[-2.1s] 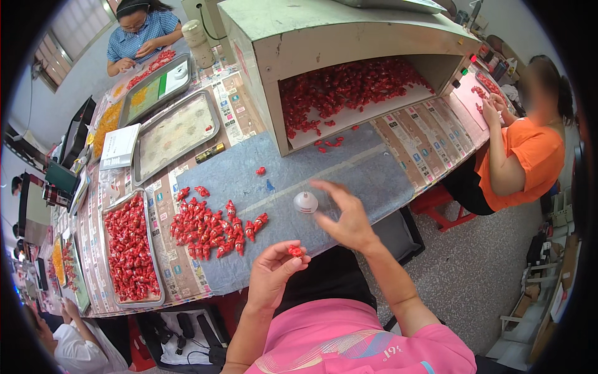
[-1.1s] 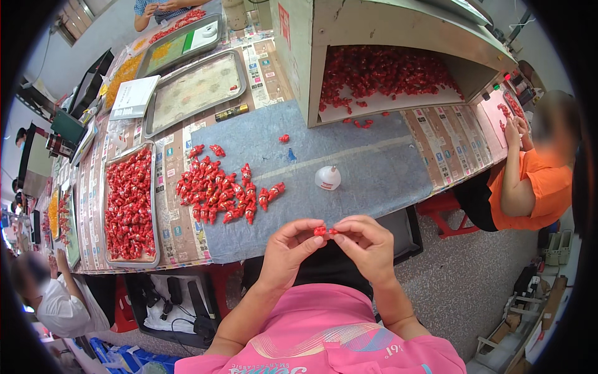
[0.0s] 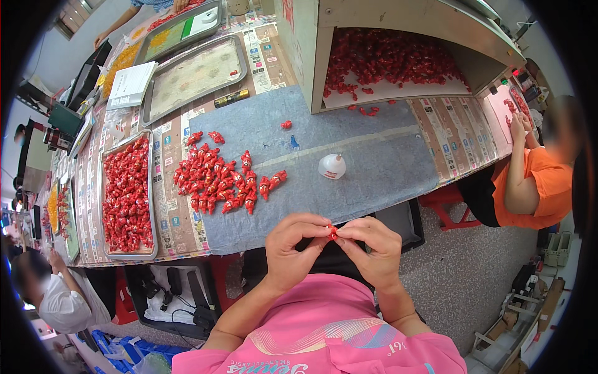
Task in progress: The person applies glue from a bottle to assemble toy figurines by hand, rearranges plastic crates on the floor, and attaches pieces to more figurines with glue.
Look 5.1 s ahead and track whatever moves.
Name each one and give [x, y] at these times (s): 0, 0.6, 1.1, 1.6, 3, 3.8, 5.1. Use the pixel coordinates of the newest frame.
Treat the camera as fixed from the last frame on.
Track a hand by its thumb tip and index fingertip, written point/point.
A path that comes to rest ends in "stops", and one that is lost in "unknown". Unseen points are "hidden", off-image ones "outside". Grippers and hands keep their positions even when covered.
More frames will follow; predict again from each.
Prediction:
red toy figurine: [331, 232] [333, 236] [335, 239] [334, 240] [335, 240] [340, 243] [325, 230]
left hand: [328, 238]/[327, 231] [330, 242]/[329, 239] [328, 244]/[329, 243] [329, 244]/[329, 245] [328, 244]/[331, 240] [332, 249]/[334, 246] [317, 236]/[317, 230]

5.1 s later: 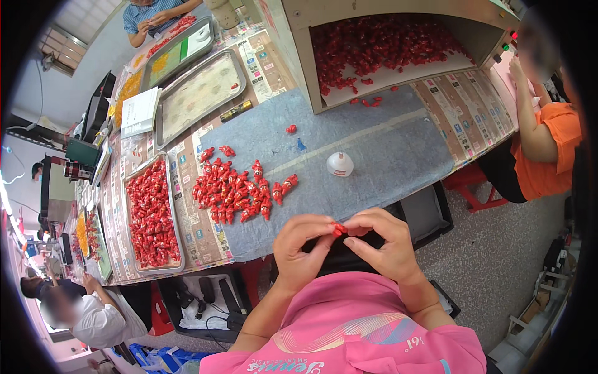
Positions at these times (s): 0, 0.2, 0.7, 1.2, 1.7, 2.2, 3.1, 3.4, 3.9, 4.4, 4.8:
red toy figurine: [338, 229] [305, 200] [271, 182] hidden hidden hidden hidden hidden hidden hidden hidden
small red toy piece: [344, 230] [312, 195] hidden hidden hidden hidden hidden hidden hidden hidden hidden
pile of red toy figurines: [234, 190] [234, 190] [234, 190] [234, 190] [234, 190] [234, 190] [234, 190] [234, 190] [234, 190] [222, 187] [210, 186]
left hand: [332, 236]/[331, 230] [304, 205]/[302, 198] [269, 190]/[267, 180] [297, 210]/[300, 201] [302, 210]/[305, 204] [300, 211]/[303, 205] [305, 212]/[307, 203] [308, 212]/[309, 200] [306, 214]/[307, 203] [287, 188]/[288, 177] [256, 182]/[254, 175]
right hand: [351, 240]/[351, 226] [354, 235]/[354, 220] [383, 184]/[384, 171] [399, 90]/[400, 70] [339, 26]/[344, 11] [342, 19]/[347, 5] [354, 36]/[357, 23] [322, 42]/[322, 29] [361, 36]/[359, 23] [370, 139]/[363, 123] [365, 155]/[363, 131]

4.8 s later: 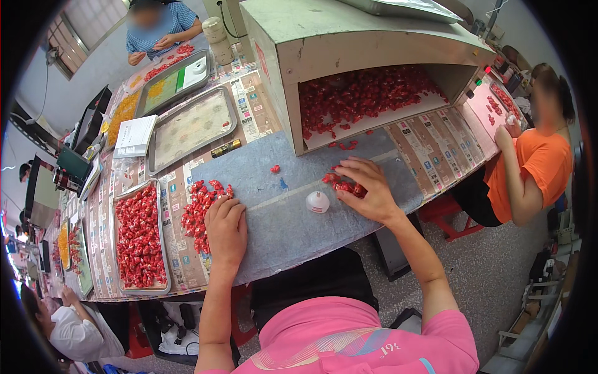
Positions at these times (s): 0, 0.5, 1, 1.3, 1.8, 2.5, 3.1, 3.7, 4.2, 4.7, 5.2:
white glue bottle: [318, 201] [318, 201] [318, 201] [318, 201] [316, 202] [385, 222] [368, 232] [347, 248] stops
red toy figurine: hidden hidden hidden hidden hidden [338, 201] [304, 232] [304, 242] stops
left hand: [242, 214]/[242, 207] [274, 196]/[276, 184] [270, 157]/[271, 149] [287, 206]/[288, 195] [296, 229]/[298, 222] [328, 202]/[338, 191] [309, 239]/[311, 227] [307, 249]/[304, 235] stops
right hand: [342, 193]/[341, 172] [352, 199]/[351, 186] [358, 205]/[364, 183] [354, 198]/[357, 178] [317, 216]/[322, 192] [384, 226]/[382, 205] [358, 240]/[375, 219] [337, 260]/[353, 236] stops

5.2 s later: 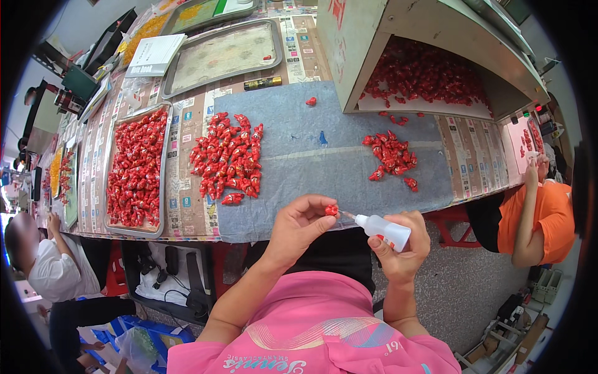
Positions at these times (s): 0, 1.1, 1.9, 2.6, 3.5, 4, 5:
white glue bottle: [386, 231] [386, 235] [384, 238] [383, 236] [383, 235] [388, 229] [368, 173]
red toy figurine: [332, 210] [332, 212] [334, 212] [334, 211] [335, 211] [330, 209] [350, 203]
left hand: [333, 219]/[333, 203] [334, 222]/[333, 205] [334, 221]/[335, 205] [334, 221]/[336, 204] [334, 221]/[337, 204] [333, 217]/[336, 202] [352, 215]/[352, 202]
right hand: [367, 239]/[388, 219] [368, 242]/[389, 223] [366, 246]/[387, 226] [366, 245]/[385, 225] [366, 243]/[387, 224] [376, 232]/[395, 217] [368, 173]/[384, 151]

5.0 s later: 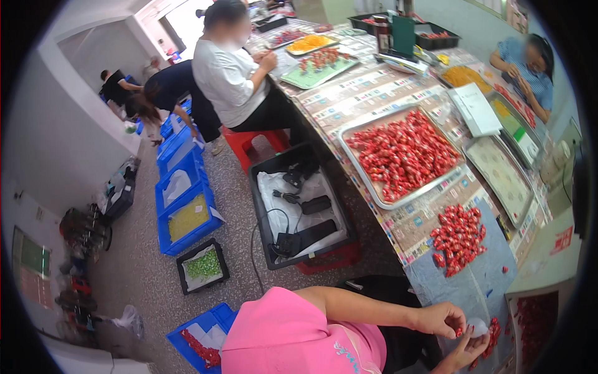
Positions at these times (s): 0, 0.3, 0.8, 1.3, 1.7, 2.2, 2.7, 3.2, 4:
red toy figurine: [459, 331] [444, 320] [444, 333] [443, 338] [447, 333] [442, 340] [441, 344] [441, 346] [439, 351]
left hand: [452, 337]/[460, 332] [442, 327]/[450, 322] [438, 337]/[446, 330] [437, 340]/[446, 334] [441, 335]/[450, 329] [436, 343]/[446, 335] [434, 347]/[445, 340] [433, 349]/[445, 343] [433, 347]/[443, 344]
right hand: [473, 328]/[488, 327] [467, 349]/[478, 346] [474, 367]/[479, 365] [504, 329]/[508, 324] [503, 331]/[507, 326] [446, 352]/[451, 349] [442, 351]/[449, 349] [438, 353]/[445, 351] [434, 358]/[443, 357]

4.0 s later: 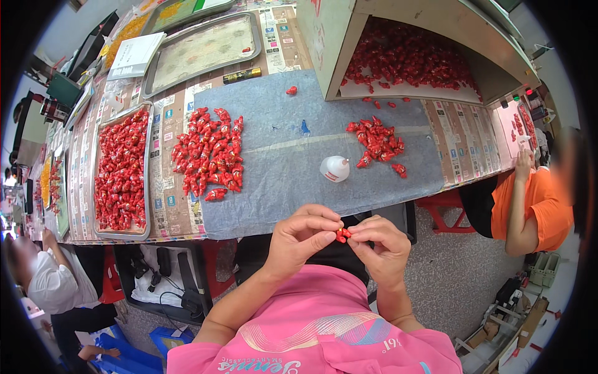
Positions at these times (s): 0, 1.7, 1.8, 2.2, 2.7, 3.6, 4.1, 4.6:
red toy figurine: [342, 235] [338, 239] [338, 239] [337, 241] [334, 244] hidden hidden [336, 284]
small red toy piece: [348, 234] [344, 240] [344, 240] [342, 242] [340, 245] hidden hidden [338, 290]
left hand: [332, 238]/[336, 227] [330, 242]/[326, 235] [330, 242]/[326, 236] [327, 245]/[321, 237] [325, 249]/[319, 242] [327, 242]/[333, 233] [356, 279]/[367, 269] [322, 281]/[323, 273]
right hand: [349, 241]/[353, 234] [348, 247]/[352, 242] [347, 247]/[351, 242] [345, 248]/[351, 245] [344, 253]/[346, 250] [375, 284]/[383, 285] [381, 302]/[388, 302] [349, 295]/[355, 295]

